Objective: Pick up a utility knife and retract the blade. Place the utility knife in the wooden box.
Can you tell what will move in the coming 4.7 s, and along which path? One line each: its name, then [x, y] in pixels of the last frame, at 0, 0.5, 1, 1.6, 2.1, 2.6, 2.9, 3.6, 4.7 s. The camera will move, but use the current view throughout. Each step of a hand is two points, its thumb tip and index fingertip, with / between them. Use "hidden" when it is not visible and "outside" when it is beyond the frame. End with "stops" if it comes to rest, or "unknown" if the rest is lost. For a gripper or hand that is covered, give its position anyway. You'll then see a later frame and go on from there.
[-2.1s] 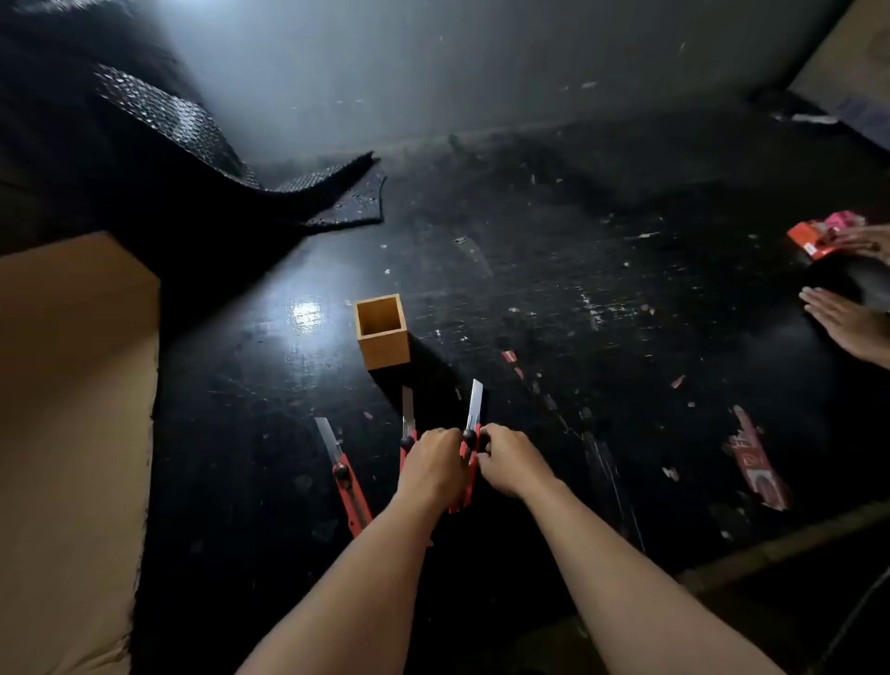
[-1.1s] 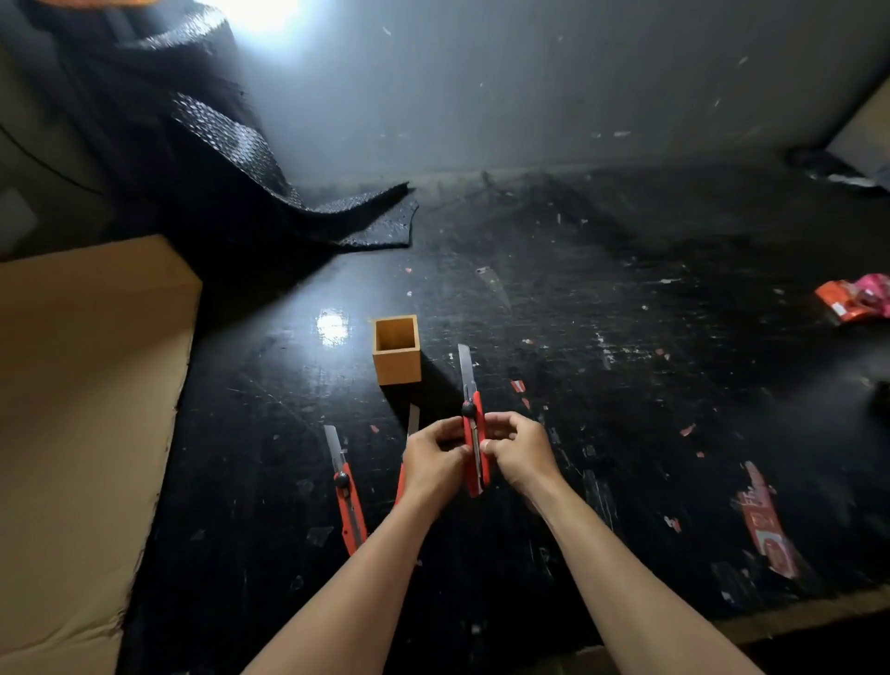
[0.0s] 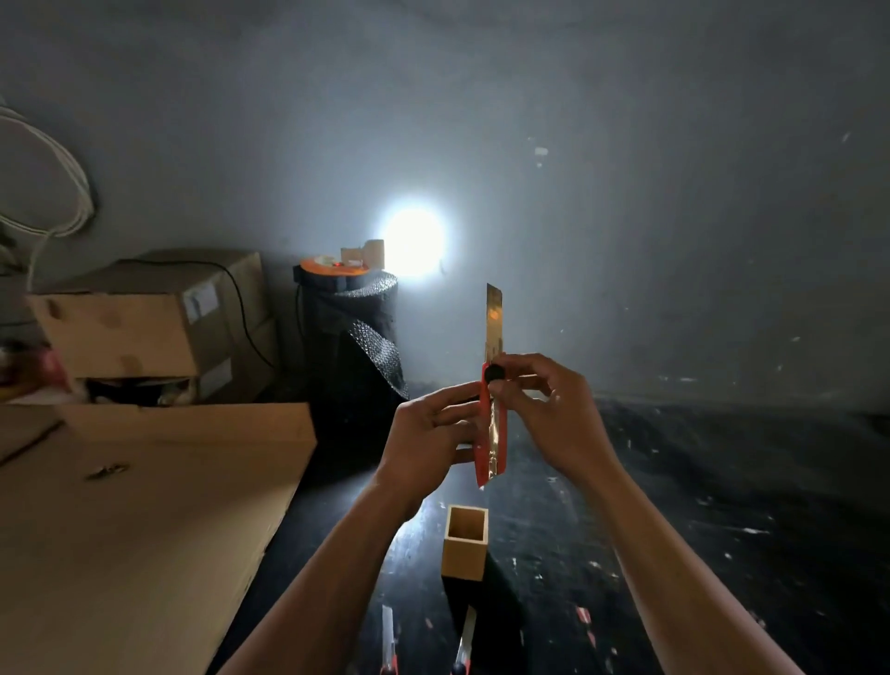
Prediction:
red utility knife: [492, 397] [477, 383] [496, 353] [495, 354] [495, 356] [488, 366] [490, 372] [489, 442] [465, 512]
left hand: [479, 425]/[489, 397] [462, 390]/[472, 363] [486, 362]/[490, 332] [486, 365]/[488, 332] [484, 368]/[486, 334] [475, 378]/[477, 350] [475, 388]/[480, 358] [447, 467]/[456, 451] [448, 526]/[453, 503]
right hand: [497, 377]/[493, 363] [483, 415]/[482, 398] [494, 388]/[495, 374] [489, 390]/[499, 373] [493, 391]/[491, 381] [485, 400]/[485, 388] [496, 378]/[498, 360] [498, 420]/[497, 396] [478, 510]/[470, 501]

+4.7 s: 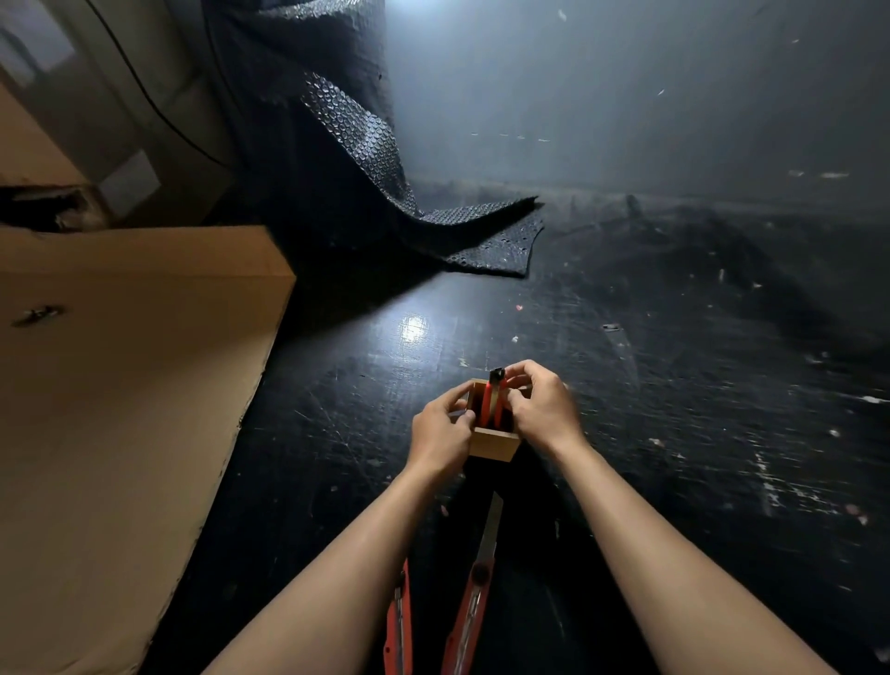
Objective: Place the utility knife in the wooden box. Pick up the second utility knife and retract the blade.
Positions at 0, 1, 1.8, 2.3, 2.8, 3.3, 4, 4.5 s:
red utility knife: [494, 401] [512, 419] stops
red utility knife: [476, 592] [476, 592] [501, 636] [543, 537] [611, 404] [643, 378] [678, 344] [707, 346]
left hand: [470, 414]/[478, 381] [450, 584]/[456, 555] [481, 620]/[494, 588] [507, 531]/[528, 470] [550, 420]/[581, 347] [570, 370]/[603, 276] [589, 338]/[612, 215] [614, 320]/[628, 194]
right hand: [513, 393]/[502, 381] [506, 585]/[502, 560] [503, 628]/[497, 604] [554, 506]/[546, 494] [625, 337]/[624, 297] [635, 408]/[634, 370] [630, 446]/[656, 400] [682, 457]/[696, 414]

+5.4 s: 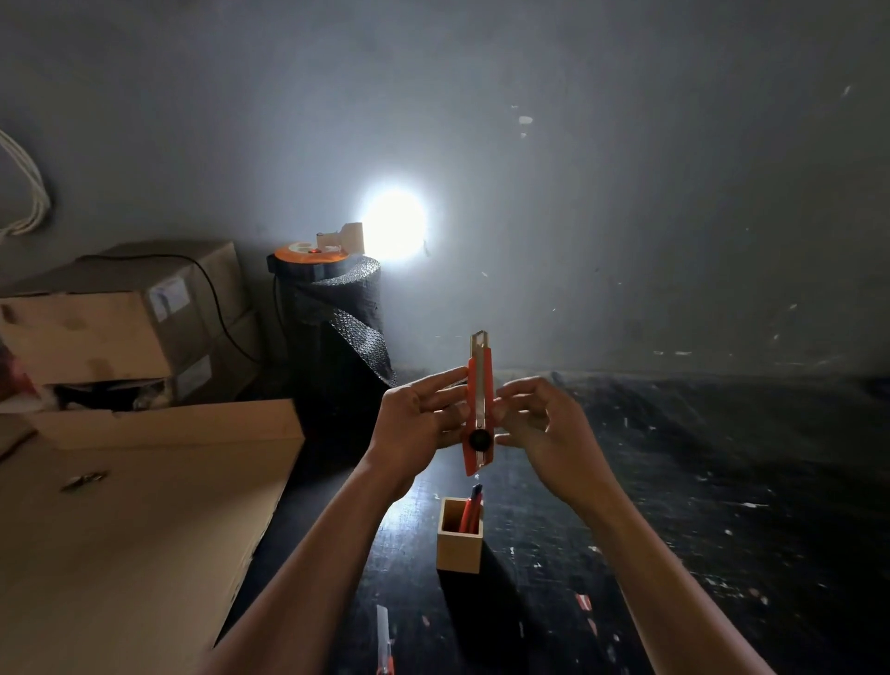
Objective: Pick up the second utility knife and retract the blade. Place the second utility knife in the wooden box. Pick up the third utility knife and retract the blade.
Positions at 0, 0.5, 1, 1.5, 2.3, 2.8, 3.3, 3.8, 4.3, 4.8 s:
red utility knife: [478, 404] [470, 438] [461, 483] [455, 505] stops
red utility knife: [384, 649] [384, 649] [384, 649] [384, 649] [384, 649] outside [394, 642] [419, 480] [432, 422] [448, 421]
left hand: [462, 412]/[467, 377] [442, 460]/[450, 437] [455, 541]/[440, 504] [457, 536]/[442, 511] [403, 610]/[397, 577] outside outside/[402, 655] [422, 516]/[426, 477] [433, 448]/[442, 416] [441, 433]/[457, 397]
right hand: [496, 403]/[495, 392] [474, 412]/[478, 406] [468, 465]/[467, 458] [461, 494]/[459, 490] [441, 580]/[438, 570] outside outside/[403, 669] [434, 506]/[444, 479] [453, 396]/[449, 373] [464, 402]/[457, 393]

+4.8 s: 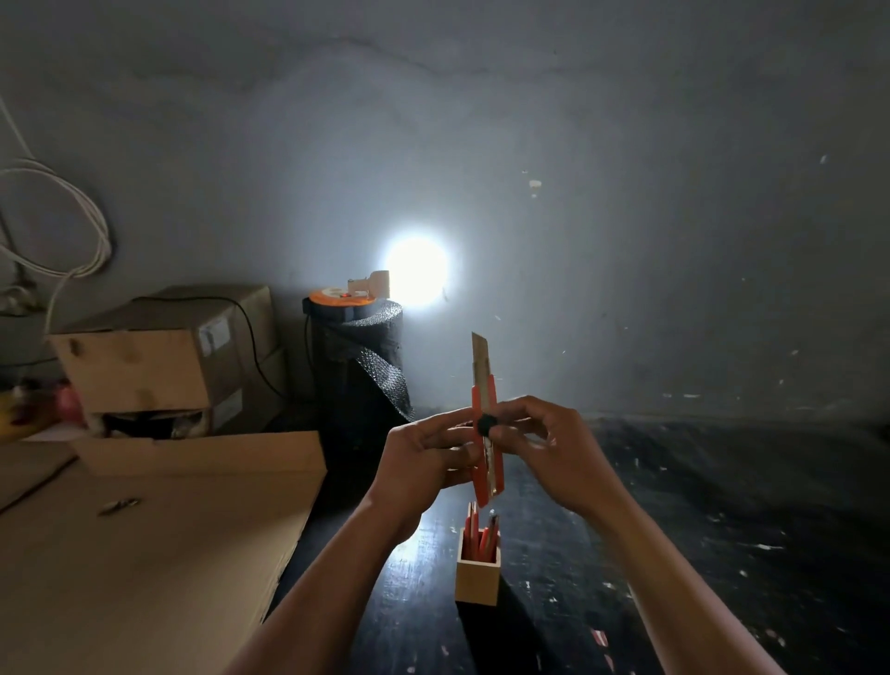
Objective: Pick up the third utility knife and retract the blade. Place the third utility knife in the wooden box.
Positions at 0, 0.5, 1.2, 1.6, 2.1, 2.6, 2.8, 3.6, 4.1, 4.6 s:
red utility knife: [485, 429] [481, 424] [485, 410] [486, 395] [490, 392] [482, 395] [480, 402] [480, 474] [478, 511] [481, 537]
left hand: [471, 450]/[485, 418] [467, 447]/[480, 408] [473, 428]/[484, 394] [479, 411]/[484, 375] [482, 409]/[485, 373] [475, 410]/[477, 375] [473, 419]/[477, 383] [456, 498]/[461, 477] [463, 546]/[457, 531] [464, 550]/[463, 533]
right hand: [491, 423]/[486, 415] [494, 452]/[486, 436] [496, 441]/[488, 428] [495, 424]/[487, 406] [496, 422]/[494, 407] [493, 422]/[484, 408] [492, 426]/[484, 417] [481, 453]/[483, 443] [481, 496]/[482, 492] [486, 528]/[484, 523]

